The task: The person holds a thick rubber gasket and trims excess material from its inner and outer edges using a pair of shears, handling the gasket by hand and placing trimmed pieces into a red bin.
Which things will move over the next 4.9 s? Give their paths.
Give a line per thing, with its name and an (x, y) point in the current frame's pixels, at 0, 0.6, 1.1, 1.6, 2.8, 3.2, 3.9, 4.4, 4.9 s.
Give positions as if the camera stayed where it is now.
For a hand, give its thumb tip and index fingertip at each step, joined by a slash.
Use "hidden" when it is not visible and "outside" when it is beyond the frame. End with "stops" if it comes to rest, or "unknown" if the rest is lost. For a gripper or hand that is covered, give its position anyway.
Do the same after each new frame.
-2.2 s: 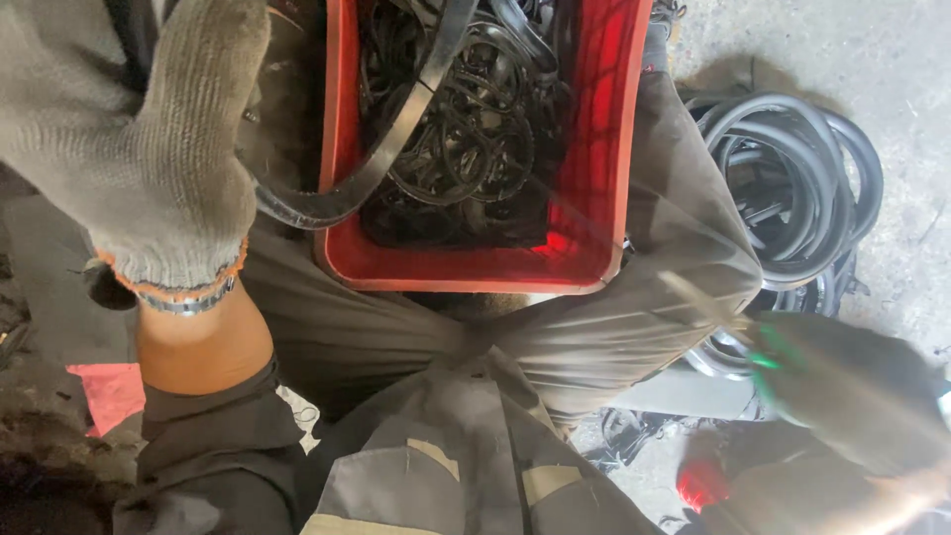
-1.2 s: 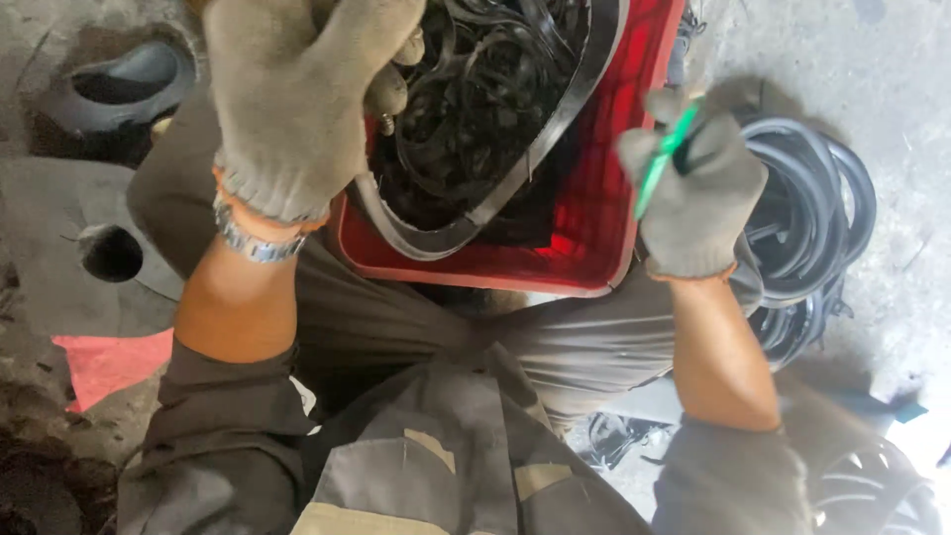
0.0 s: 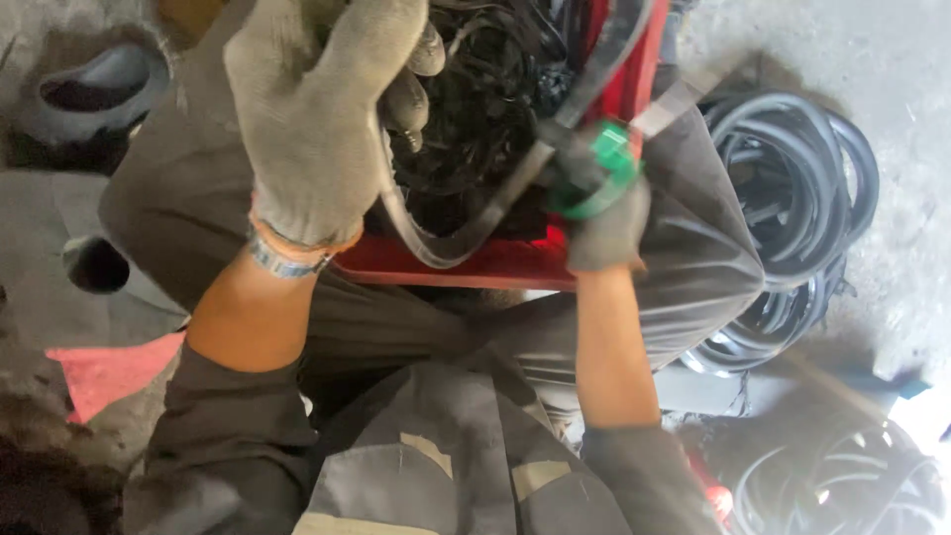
thick black rubber gasket ring: (498, 201) (421, 267) (666, 88) (571, 107) (578, 113) (554, 98) (538, 73) (519, 103) (537, 80)
green-handled shears: (624, 141) (608, 129) (791, 207) (787, 180) (666, 181) (605, 207) (581, 195) (563, 195) (590, 189)
left hand: outside/(422, 40) (320, 119)/(289, 64) (476, 85)/(472, 55) (297, 69)/(335, 90) (572, 73)/(618, 73) (557, 16)/(584, 30) (540, 20)/(580, 44) (504, 48)/(548, 72) outside
right hand: (612, 140)/(592, 139) (583, 133)/(581, 125) (769, 174)/(764, 173) (770, 190)/(746, 175) (641, 197)/(633, 188) (587, 227)/(575, 208) (567, 220)/(565, 205) (554, 228)/(557, 208) (577, 224)/(572, 207)

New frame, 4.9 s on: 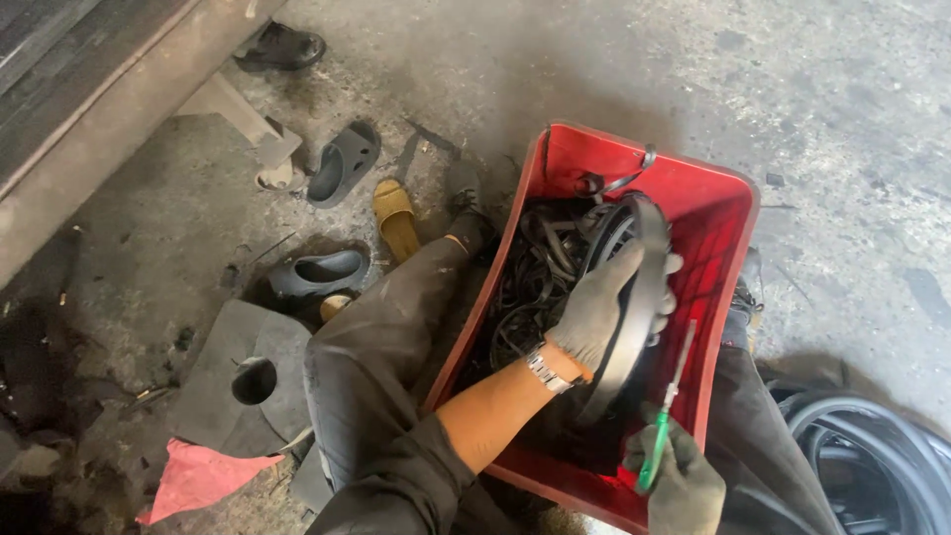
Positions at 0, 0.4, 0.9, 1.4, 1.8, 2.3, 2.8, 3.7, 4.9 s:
thick black rubber gasket ring: (632, 305) (648, 286) (635, 314) (620, 344) (616, 362) (613, 364) (622, 365) (627, 370) (622, 373)
green-handled shears: (667, 404) (683, 414) (653, 452) (634, 470) (623, 485) (621, 477) (628, 469) (641, 436) (642, 420)
left hand: (633, 245)/(676, 266) (645, 263)/(682, 276) (623, 292)/(655, 310) (614, 307)/(641, 322) (611, 321)/(637, 339) (607, 321)/(628, 343) (613, 330)/(645, 348) (618, 344)/(646, 364) (615, 349)/(640, 357)
right hand: (654, 432)/(650, 418) (673, 439)/(669, 422) (649, 475)/(666, 454) (624, 491)/(645, 480) (611, 505)/(633, 499) (607, 495)/(636, 486) (613, 488)/(637, 486) (623, 458)/(647, 449) (628, 439)/(650, 433)

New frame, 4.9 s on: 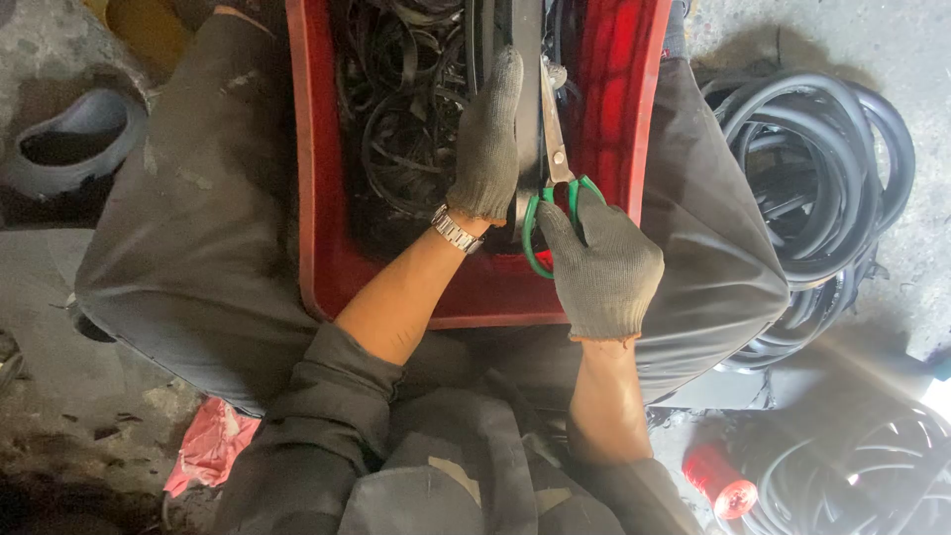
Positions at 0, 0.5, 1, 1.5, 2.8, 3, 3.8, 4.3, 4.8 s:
green-handled shears: (559, 175) (556, 186) (558, 216) (548, 231) (549, 232) (552, 235) (553, 217) (556, 200) (559, 179)
left hand: (508, 70)/(549, 65) (498, 58)/(541, 68) (502, 54)/(545, 64) (505, 46)/(552, 60) (503, 52)/(553, 70) (506, 53)/(560, 74) (510, 66)/(548, 83) (506, 68)/(551, 91) (508, 71)/(555, 90)
right hand: (543, 208)/(571, 190) (543, 221)/(569, 213) (549, 243)/(570, 226) (532, 263)/(558, 247) (534, 261)/(560, 243) (540, 263)/(566, 244) (536, 244)/(565, 230) (537, 229)/(562, 216) (541, 210)/(567, 204)

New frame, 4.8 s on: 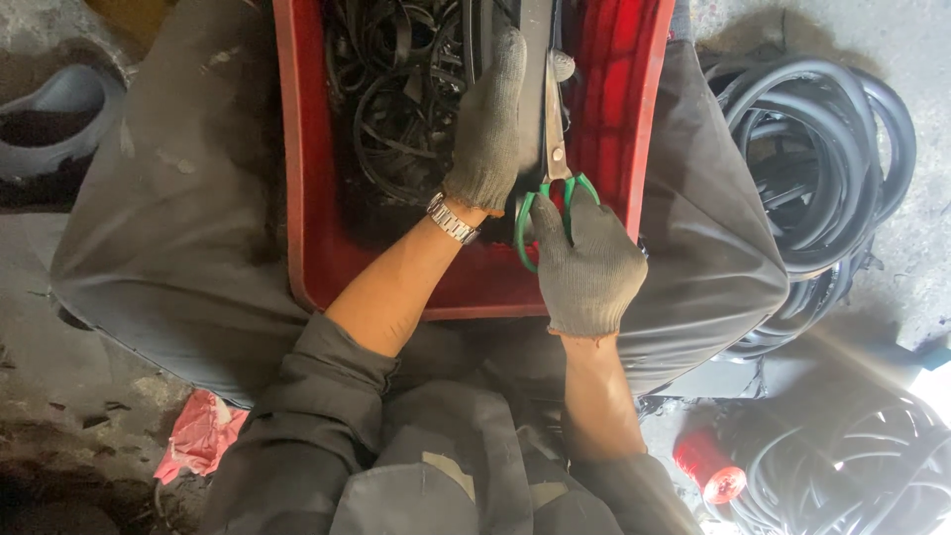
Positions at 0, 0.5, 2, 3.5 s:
thick black rubber gasket ring: (532, 97) (541, 94) (522, 115) (538, 125)
green-handled shears: (557, 168) (574, 129) (558, 226) (605, 201)
left hand: (504, 53)/(552, 73) (518, 69)/(549, 61) (492, 53)/(515, 34) (500, 31)/(563, 59)
right hand: (539, 200)/(565, 194) (561, 158)/(579, 153) (548, 258)/(568, 242) (595, 231)/(613, 209)

